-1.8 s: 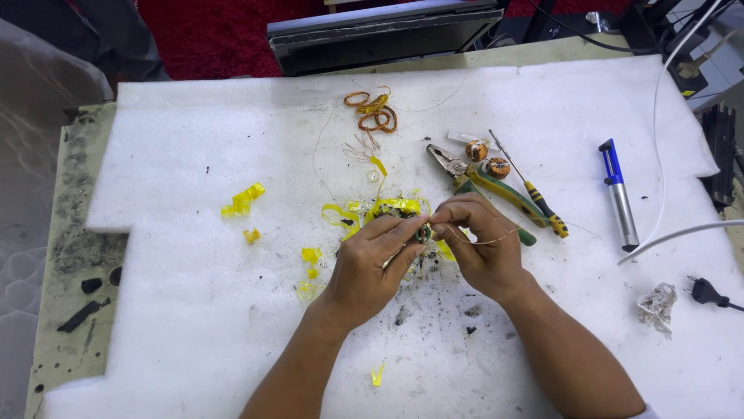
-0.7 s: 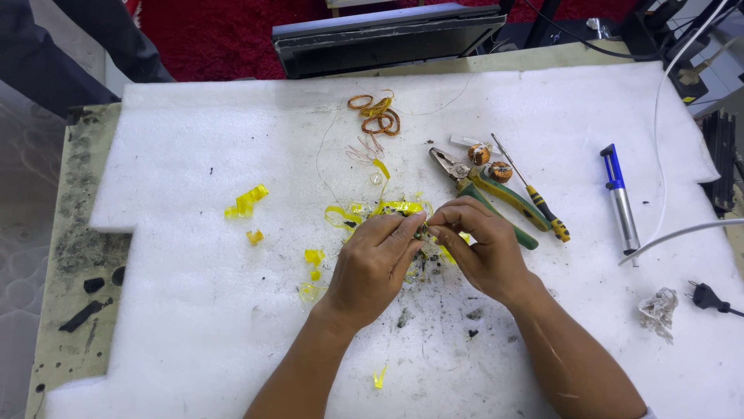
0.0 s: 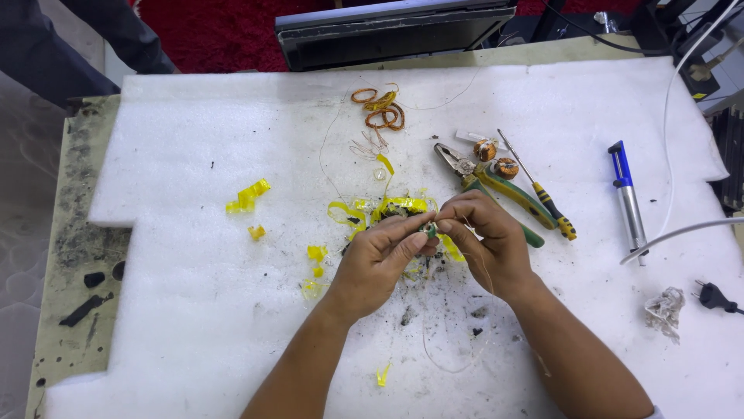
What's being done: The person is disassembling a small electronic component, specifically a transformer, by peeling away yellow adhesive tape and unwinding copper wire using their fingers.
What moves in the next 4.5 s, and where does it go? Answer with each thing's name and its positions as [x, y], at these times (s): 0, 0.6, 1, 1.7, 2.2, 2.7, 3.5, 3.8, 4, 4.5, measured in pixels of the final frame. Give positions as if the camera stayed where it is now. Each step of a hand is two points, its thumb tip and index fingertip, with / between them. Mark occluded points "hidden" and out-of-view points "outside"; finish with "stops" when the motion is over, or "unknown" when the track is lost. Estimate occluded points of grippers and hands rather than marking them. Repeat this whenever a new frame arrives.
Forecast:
small green ring transformer core: [430, 230] [429, 238] [427, 237] [332, 189] [327, 173] [310, 168] [358, 186] [374, 193] stops
long thin copper wire: [479, 258] [438, 224] [427, 227] [443, 178] [421, 189] [442, 228] [409, 227] [417, 233] stops
left hand: [424, 236]/[436, 213] [421, 237]/[435, 223] [417, 233]/[433, 230] [332, 197]/[331, 180] [327, 187]/[323, 164] [303, 182]/[302, 165] [345, 194]/[349, 182] [362, 198]/[366, 187] stops
right hand: [444, 220]/[439, 218] [434, 228]/[431, 232] [437, 223]/[434, 237] [570, 150]/[557, 150] [494, 200]/[480, 194] [535, 181]/[514, 172] [449, 251]/[434, 248] [450, 257]/[438, 257] [447, 257]/[437, 257] [447, 263]/[435, 263]

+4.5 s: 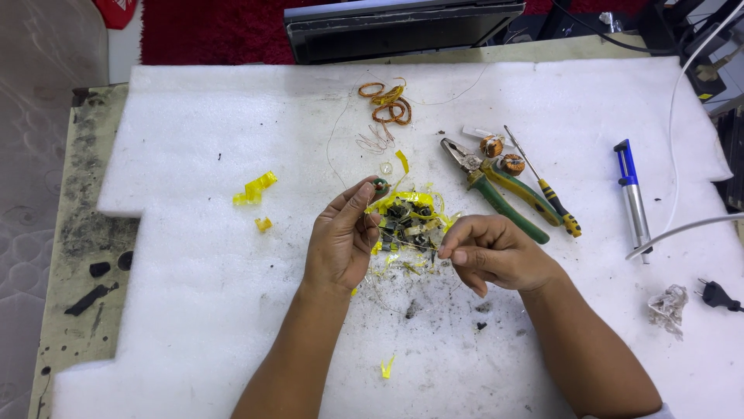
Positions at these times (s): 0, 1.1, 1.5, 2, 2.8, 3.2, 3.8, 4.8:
small green ring transformer core: [380, 186] [370, 180] [389, 186] [406, 194] [433, 217] [439, 216] [429, 228] [293, 157]
long thin copper wire: [423, 230] [411, 220] [412, 219] [429, 221] [453, 235] [466, 216] [443, 213] [434, 171]
left hand: [367, 189]/[372, 181] [368, 188]/[363, 174] [393, 200]/[384, 184] [408, 206]/[400, 187] [422, 222]/[428, 209] [431, 219]/[432, 211] [433, 240]/[436, 211] [295, 166]/[286, 151]
right hand: [454, 257]/[442, 257] [446, 239]/[433, 234] [422, 249]/[420, 223] [436, 229]/[441, 229] [448, 226]/[437, 203] [442, 229]/[434, 211] [435, 234]/[431, 230] [547, 156]/[541, 146]

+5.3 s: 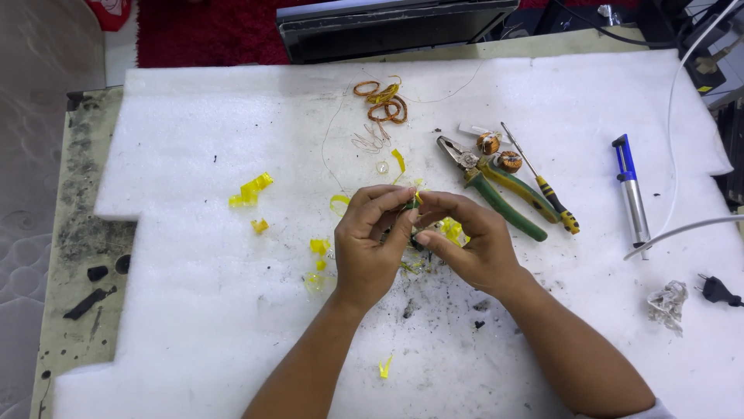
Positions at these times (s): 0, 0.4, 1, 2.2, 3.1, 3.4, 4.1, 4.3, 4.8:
small green ring transformer core: [410, 205] [358, 178] [295, 160] [404, 209] [422, 222] [428, 229] [377, 187] [370, 181] [301, 172]
long thin copper wire: [418, 203] [400, 208] [378, 201] [392, 241] [432, 236] [443, 228] [411, 198] [432, 214] [388, 205]
left hand: [412, 210]/[411, 190] [357, 189]/[356, 171] [299, 170]/[292, 155] [410, 214]/[402, 209] [425, 231]/[427, 212] [429, 239]/[434, 218] [382, 198]/[379, 180] [375, 193]/[371, 177] [290, 172]/[293, 160]
right hand: [418, 237]/[421, 196] [431, 227]/[424, 218] [455, 221]/[445, 216] [425, 242]/[417, 238] [439, 226]/[434, 222] [442, 223]/[442, 220] [501, 214]/[434, 206] [428, 283]/[415, 240] [477, 203]/[450, 211]

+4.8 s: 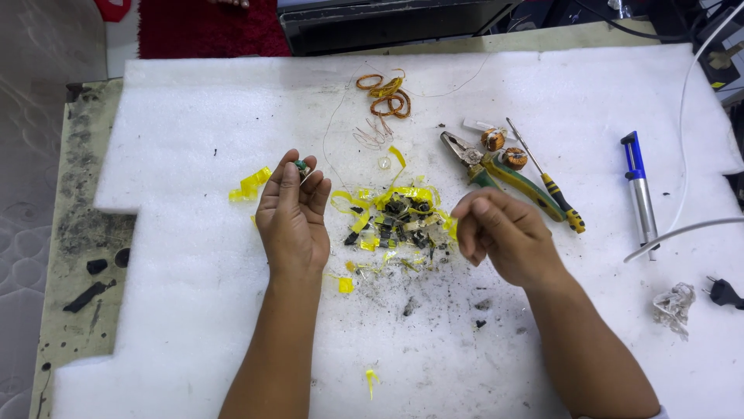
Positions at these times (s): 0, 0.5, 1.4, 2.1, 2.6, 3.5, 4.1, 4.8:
small green ring transformer core: [301, 168] [317, 161] [332, 161] [350, 168] [361, 173] [434, 218] [390, 188] [422, 214]
long thin copper wire: [389, 203] [404, 180] [395, 217] [397, 220] [416, 229] [448, 209] [504, 147] [446, 201]
left hand: [290, 168]/[293, 156] [312, 167]/[309, 156] [332, 173]/[326, 158] [351, 178]/[349, 162] [365, 185]/[360, 170] [427, 225]/[438, 206] [382, 198]/[395, 177] [414, 221]/[430, 200]
right hand: [480, 202]/[452, 210] [487, 191]/[474, 188] [443, 242]/[427, 238] [429, 250]/[418, 248] [426, 244]/[415, 240] [464, 193]/[455, 191] [599, 133]/[613, 132] [466, 187]/[463, 180]

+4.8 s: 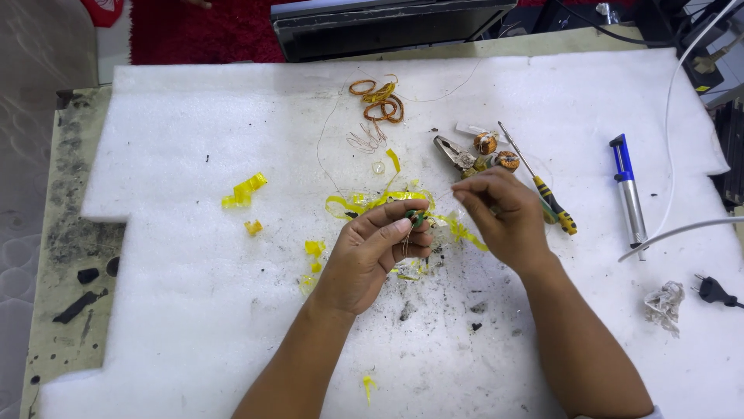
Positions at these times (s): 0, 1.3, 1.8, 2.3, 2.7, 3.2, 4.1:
small green ring transformer core: [416, 218] [247, 167] [420, 211] [426, 218] [432, 224] [414, 207] [371, 186]
long thin copper wire: [439, 205] [385, 151] [437, 214] [439, 223] [445, 228] [435, 211] [428, 229]
left hand: [408, 225]/[423, 204] [249, 174]/[238, 164] [414, 223]/[415, 202] [423, 229]/[423, 208] [428, 230]/[432, 211] [410, 220]/[411, 193] [368, 193]/[367, 175]
right hand: [459, 190]/[456, 184] [484, 175]/[491, 154] [452, 220]/[454, 208] [435, 229]/[440, 225] [445, 226]/[448, 225] [438, 223]/[438, 211] [493, 247]/[471, 241]

